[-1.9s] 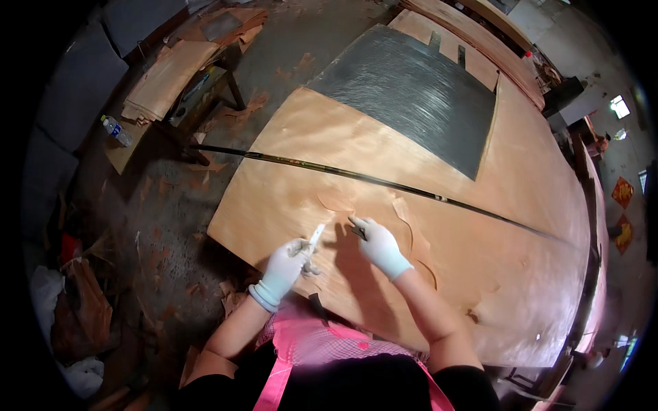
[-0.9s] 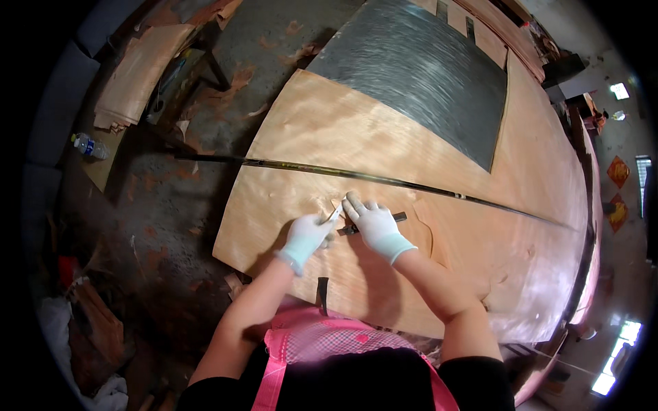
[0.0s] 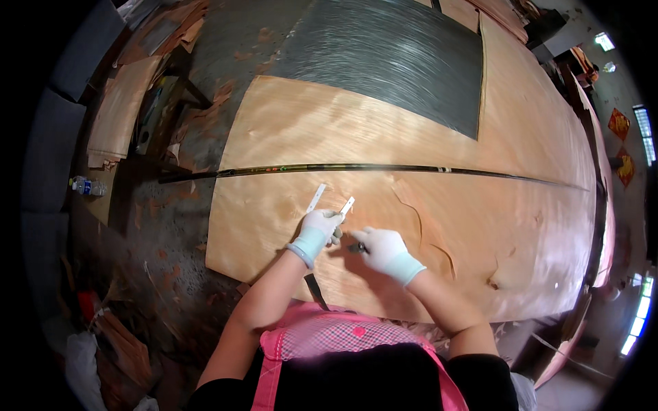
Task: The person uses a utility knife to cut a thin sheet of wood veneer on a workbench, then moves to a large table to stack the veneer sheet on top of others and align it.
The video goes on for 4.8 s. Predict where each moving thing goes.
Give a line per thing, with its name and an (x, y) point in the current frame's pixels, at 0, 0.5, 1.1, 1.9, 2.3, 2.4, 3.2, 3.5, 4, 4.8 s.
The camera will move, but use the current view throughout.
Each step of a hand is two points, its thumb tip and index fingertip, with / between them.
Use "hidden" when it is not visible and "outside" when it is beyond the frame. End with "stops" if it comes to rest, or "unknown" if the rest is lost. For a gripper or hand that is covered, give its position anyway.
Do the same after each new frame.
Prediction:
black utility knife: (359, 248) (377, 232) (274, 212) (271, 220) (300, 290) (309, 285) (409, 252) (408, 312) (449, 353) (499, 339)
jagged veneer patch sheet: hidden hidden hidden hidden hidden hidden (511, 297) (511, 297) (504, 313) (542, 281)
narrow veneer scrap strip: (424, 226) (424, 226) (424, 226) (424, 226) (424, 226) (424, 226) (386, 231) (397, 291) hidden hidden
left hand: (344, 216)/(344, 221) (330, 235)/(328, 241) (243, 209)/(245, 212) (212, 205)/(213, 215) (268, 210)/(270, 220) (272, 209)/(265, 224) (315, 253)/(314, 232) (325, 252)/(325, 235) (469, 298)/(479, 282) (510, 279)/(516, 273)
right hand: (364, 250)/(351, 233) (368, 235)/(341, 219) (277, 212)/(253, 193) (269, 227)/(247, 204) (309, 293)/(285, 270) (316, 286)/(297, 261) (412, 259)/(413, 248) (408, 315)/(408, 306) (448, 354)/(456, 345) (500, 340)/(500, 334)

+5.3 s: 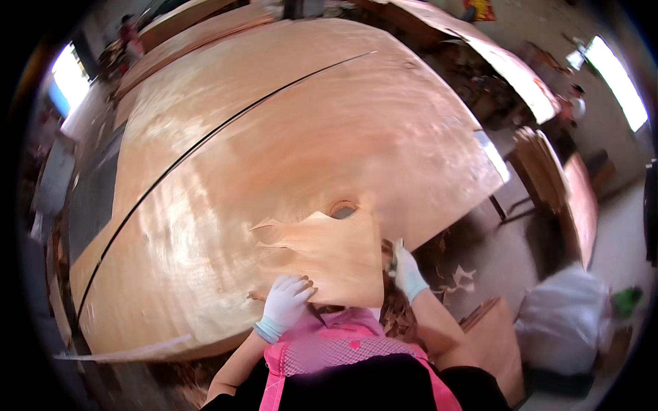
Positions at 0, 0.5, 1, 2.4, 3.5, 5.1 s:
black utility knife: (393, 262) (382, 257) (366, 185) (332, 209) (366, 201) (360, 218)
jagged veneer patch sheet: (329, 257) (343, 271) (337, 231) (337, 239) (332, 243) (339, 269)
left hand: (304, 300)/(312, 289) (341, 284)/(324, 269) (328, 243)/(314, 232) (326, 229)/(295, 229) (323, 230)/(292, 229) (344, 291)/(343, 283)
right hand: (395, 240)/(384, 246) (374, 252)/(369, 247) (360, 191)/(357, 177) (343, 203)/(324, 212) (366, 209)/(356, 200) (357, 221)/(340, 222)

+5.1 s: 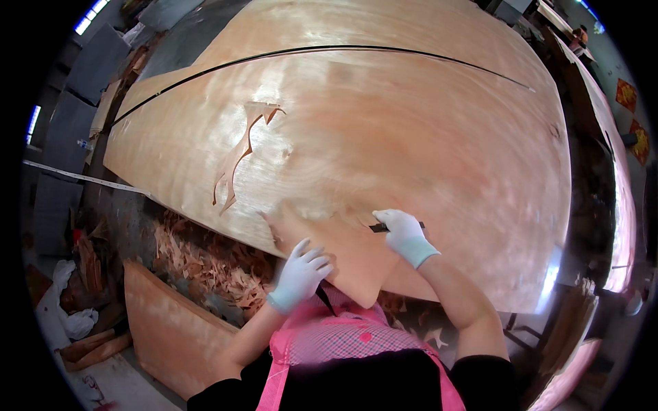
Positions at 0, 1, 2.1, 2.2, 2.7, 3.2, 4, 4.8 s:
black utility knife: (395, 226) (311, 197) (213, 232) (206, 256) (335, 246) (388, 218) (384, 217) (425, 252)
jagged veneer patch sheet: (334, 252) (236, 175) stops
short white tape strip: hidden hidden hidden hidden (304, 243) (342, 200) (352, 200) (355, 197)
long white perforated tape: (84, 178) (84, 178) (57, 159) (49, 155) (94, 171) stops
left hand: (321, 272)/(327, 266) (149, 200)/(156, 183) (181, 219)/(178, 207) (183, 199)/(181, 195) (292, 252)/(296, 253) (336, 210)/(337, 216) (304, 209)/(298, 209) (397, 231)/(395, 239)
right hand: (390, 226)/(376, 213) (314, 202)/(301, 188) (204, 233)/(203, 234) (198, 251)/(193, 250) (326, 249)/(323, 232) (375, 217)/(367, 203) (366, 232)/(348, 212) (414, 250)/(406, 224)

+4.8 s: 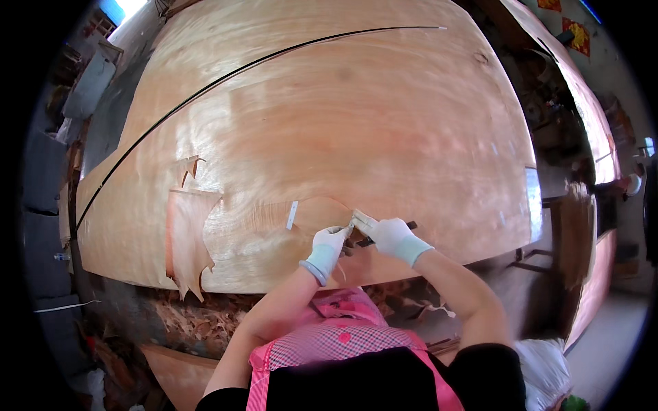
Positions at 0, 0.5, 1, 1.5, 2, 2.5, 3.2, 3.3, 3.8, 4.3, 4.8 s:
black utility knife: (387, 234) (385, 239) (363, 225) (355, 242) (321, 264) (257, 263) (160, 239) (146, 270) (122, 304) (107, 290) (82, 259)
jagged veneer patch sheet: (190, 238) (190, 238) (190, 238) (190, 238) (186, 236) (185, 258) (155, 361) (151, 363) (126, 361) (89, 321) (68, 275)
jagged veneer offcut: (188, 170) (188, 170) (188, 170) (188, 170) (188, 170) (188, 170) (138, 233) (126, 274) hidden hidden hidden
left hand: (351, 225)/(353, 233) (325, 211)/(324, 219) (324, 221)/(315, 224) (320, 230)/(310, 239) (213, 268)/(205, 260) (178, 278)/(177, 276) (170, 377)/(173, 376) (166, 376)/(168, 376) (142, 378)/(144, 379) (100, 341)/(100, 341) (72, 293)/(72, 291)
right hand: (376, 236)/(356, 215) (372, 239)/(350, 220) (354, 227)/(330, 211) (343, 242)/(318, 224) (330, 267)/(307, 246) (256, 266)/(244, 251) (157, 247)/(161, 242) (145, 278)/(145, 274) (121, 309)/(119, 303) (107, 294)/(109, 292) (82, 263)/(82, 259)

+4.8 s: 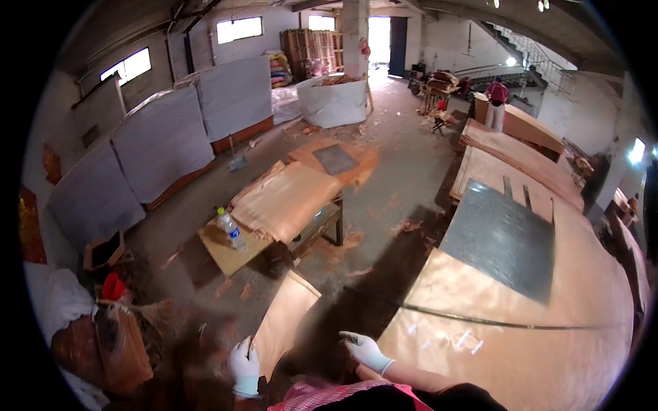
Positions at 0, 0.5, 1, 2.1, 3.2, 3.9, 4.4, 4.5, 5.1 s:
black utility knife: (351, 339) hidden hidden hidden hidden (259, 400) outside outside hidden
large wood veneer sheet: (524, 344) (524, 344) (524, 344) (526, 354) (505, 382) outside outside hidden hidden
long black rod: (488, 323) (488, 323) (488, 323) (507, 372) hidden hidden hidden hidden hidden
jagged veneer patch sheet: (283, 321) (302, 223) (306, 201) hidden hidden hidden hidden hidden hidden
left hand: (253, 346)/(248, 338) (273, 224)/(273, 220) (290, 197)/(286, 182) (371, 311)/(364, 310) (347, 328)/(343, 326) (329, 374)/(331, 374) (319, 408)/outside (331, 409)/outside outside
right hand: (345, 343)/(342, 333) (374, 308)/(387, 303) (383, 297)/(390, 296) (450, 335)/(449, 338) (388, 345)/(387, 350) outside outside outside unknown

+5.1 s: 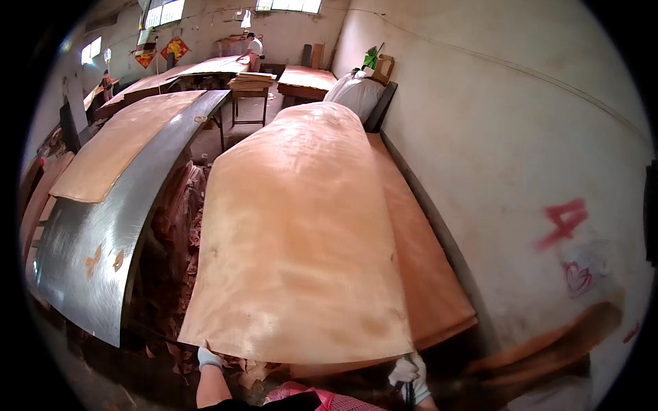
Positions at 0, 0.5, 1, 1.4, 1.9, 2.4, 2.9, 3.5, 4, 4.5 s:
black utility knife: (408, 391) (460, 350) hidden hidden hidden hidden hidden hidden hidden hidden
large wood veneer sheet: (303, 231) (344, 235) (371, 235) (371, 239) (360, 267) (357, 280) (352, 281) (345, 277) (342, 281) (347, 283)
small veneer scrap: hidden hidden hidden hidden hidden hidden hidden (266, 328) (263, 356) (231, 349)
left hand: (202, 337)/(208, 334) (248, 343)/(253, 346) (292, 350)/(299, 353) (320, 356)/(322, 354) (325, 367)/(324, 364) (322, 366)/(324, 367) (318, 370)/(320, 373) (270, 332)/(270, 339) (261, 362)/(261, 364) (249, 347)/(252, 352)
right hand: (413, 347)/(419, 366) (461, 315)/(464, 331) (468, 301)/(469, 313) (472, 303)/(473, 310) (472, 307)/(472, 314) (466, 312)/(467, 319) (462, 314)/(463, 324) (458, 323)/(459, 330) (453, 325)/(453, 332) (454, 328)/(454, 334)

